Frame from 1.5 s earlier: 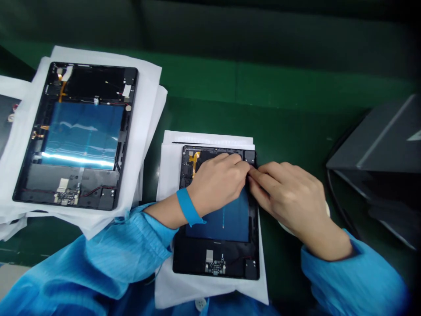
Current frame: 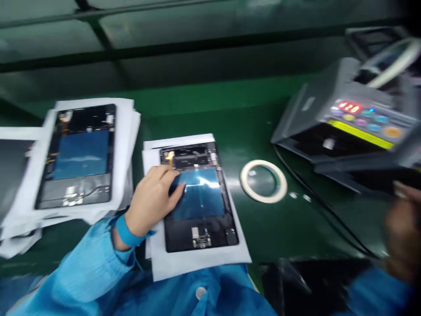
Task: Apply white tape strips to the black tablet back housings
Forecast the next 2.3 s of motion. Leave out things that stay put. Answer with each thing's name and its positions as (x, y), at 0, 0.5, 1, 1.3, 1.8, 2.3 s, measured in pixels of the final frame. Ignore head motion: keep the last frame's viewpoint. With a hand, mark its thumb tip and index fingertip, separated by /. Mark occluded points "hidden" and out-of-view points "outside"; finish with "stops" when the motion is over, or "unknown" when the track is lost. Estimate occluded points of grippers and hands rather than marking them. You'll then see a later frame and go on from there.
white tape strip: (320, 177) (174, 159) (166, 156) (166, 157) (166, 160) hidden
left hand: (182, 181)/(180, 173) (171, 179)/(168, 161) (167, 177)/(167, 161) (166, 177)/(166, 163) (165, 178)/(165, 165) (164, 178)/(164, 170)

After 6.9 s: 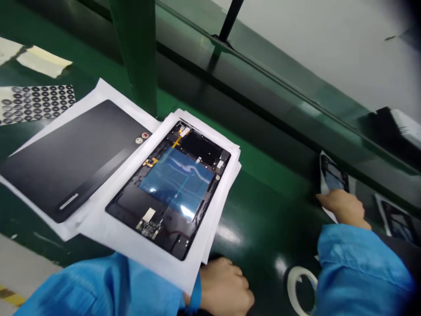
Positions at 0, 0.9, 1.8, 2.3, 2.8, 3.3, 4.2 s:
black tablet back housing: (335, 178) (262, 269) (263, 258) stops
white protective sheet: (327, 189) (254, 257) (265, 264) (259, 260) stops
white tape strip: hidden hidden outside (369, 302) (286, 236) (285, 235) (281, 237)
left hand: (243, 313)/(234, 302) outside (239, 280)/(238, 285) (233, 287)/(236, 285) (276, 237)/(270, 238) (281, 231)/(274, 233) (285, 231)/(275, 232)
right hand: (312, 189)/(322, 189) (298, 305)/(301, 291) outside outside/(366, 305) (295, 242)/(289, 234) (290, 243)/(289, 233) (286, 244)/(285, 234)

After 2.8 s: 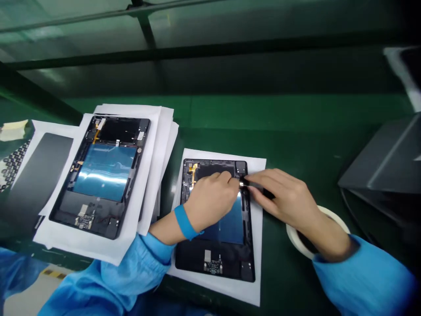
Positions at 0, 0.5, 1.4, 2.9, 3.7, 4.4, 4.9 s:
black tablet back housing: (214, 219) (214, 219) (214, 219) (214, 219) (214, 219) (214, 219) (226, 225)
white protective sheet: (217, 225) (217, 225) (217, 225) (217, 225) (217, 225) (217, 225) (226, 227)
white tape strip: (241, 183) (244, 184) (241, 187) hidden hidden (254, 191) (254, 191)
left hand: (232, 189)/(227, 192) (236, 181)/(235, 186) (239, 179)/(236, 184) (237, 177)/(234, 186) (234, 180)/(234, 186) (233, 283)/(240, 275) (252, 308)/(244, 306)
right hand: (251, 187)/(245, 181) (251, 190)/(248, 180) (248, 193)/(245, 182) (252, 179)/(249, 172) (242, 183)/(244, 183) outside unknown

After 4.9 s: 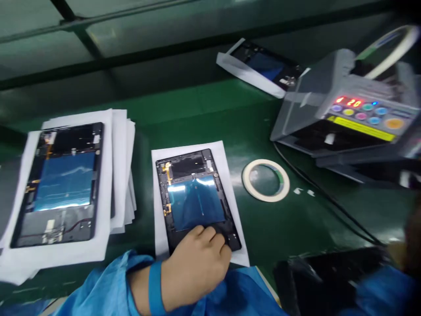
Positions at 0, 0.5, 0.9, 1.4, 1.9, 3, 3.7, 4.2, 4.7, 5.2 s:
black tablet back housing: (266, 66) (266, 66) (266, 66) (266, 66) (266, 66) (266, 66) (266, 66) (266, 66) (192, 97) (184, 100)
white protective sheet: (198, 204) (199, 212) stops
white protective sheet: (257, 75) (257, 75) (257, 75) (257, 75) (257, 75) (257, 75) (257, 75) (257, 75) (202, 98) (193, 100)
white tape strip: (380, 181) (376, 191) (234, 193) (243, 191) (241, 185) (166, 171) (165, 173) stops
left hand: (225, 256)/(218, 257) (203, 157)/(201, 155) (206, 163)/(201, 158) (203, 164)/(202, 160) (202, 173)/(204, 164) (173, 196)/(166, 176) (173, 195)/(165, 177) (173, 195)/(165, 177) (176, 199)/(166, 187) (174, 198)/(166, 188)

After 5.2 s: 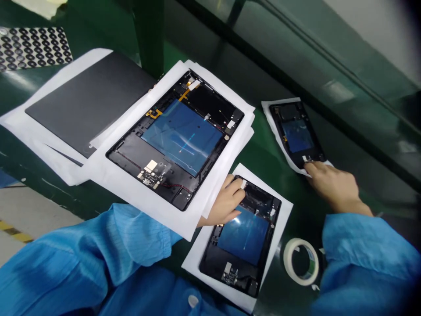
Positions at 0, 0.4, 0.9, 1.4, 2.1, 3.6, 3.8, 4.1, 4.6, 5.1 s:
black tablet back housing: (298, 135) (287, 137) (289, 140) (262, 229) (241, 230) (255, 236) stops
white protective sheet: (295, 139) (280, 140) (283, 144) (248, 228) (230, 233) (246, 237) stops
white tape strip: hidden hidden hidden hidden hidden hidden (366, 283) (313, 223) (315, 222) (274, 183)
left hand: (241, 211)/(239, 196) (240, 210)/(240, 196) (240, 211)/(239, 198) (247, 198)/(251, 177) (255, 219)/(262, 206) (275, 250)/(270, 242) (283, 255)/(275, 245) (279, 235)/(275, 230) (258, 209)/(261, 189) (257, 209)/(258, 190)
right hand: (308, 172)/(311, 177) (307, 173)/(306, 174) (303, 176)/(307, 181) (266, 312)/(250, 298) (280, 272)/(287, 259) unknown

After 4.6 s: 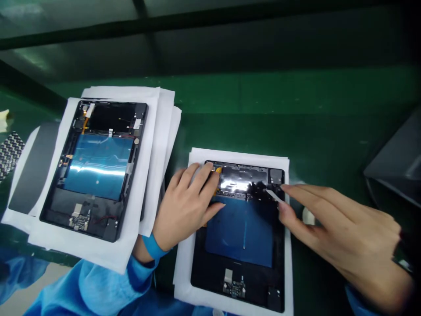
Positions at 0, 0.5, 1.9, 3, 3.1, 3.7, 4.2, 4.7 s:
white tape strip: (274, 196) (217, 168) (210, 172) (223, 167) stops
white tape strip: outside outside outside outside outside outside (276, 196) (275, 195)
left hand: (220, 201)/(216, 176) (220, 202)/(217, 178) (217, 202)/(214, 182) (228, 200)/(222, 169) (228, 195)/(224, 171) (223, 192)/(222, 176) (276, 207)/(263, 198) (276, 191)/(266, 195)
right hand: (279, 197)/(277, 186) (226, 171)/(224, 163) (216, 173)/(216, 172) (384, 270)/outside outside outside (296, 202)/(290, 191) (293, 206)/(285, 190)

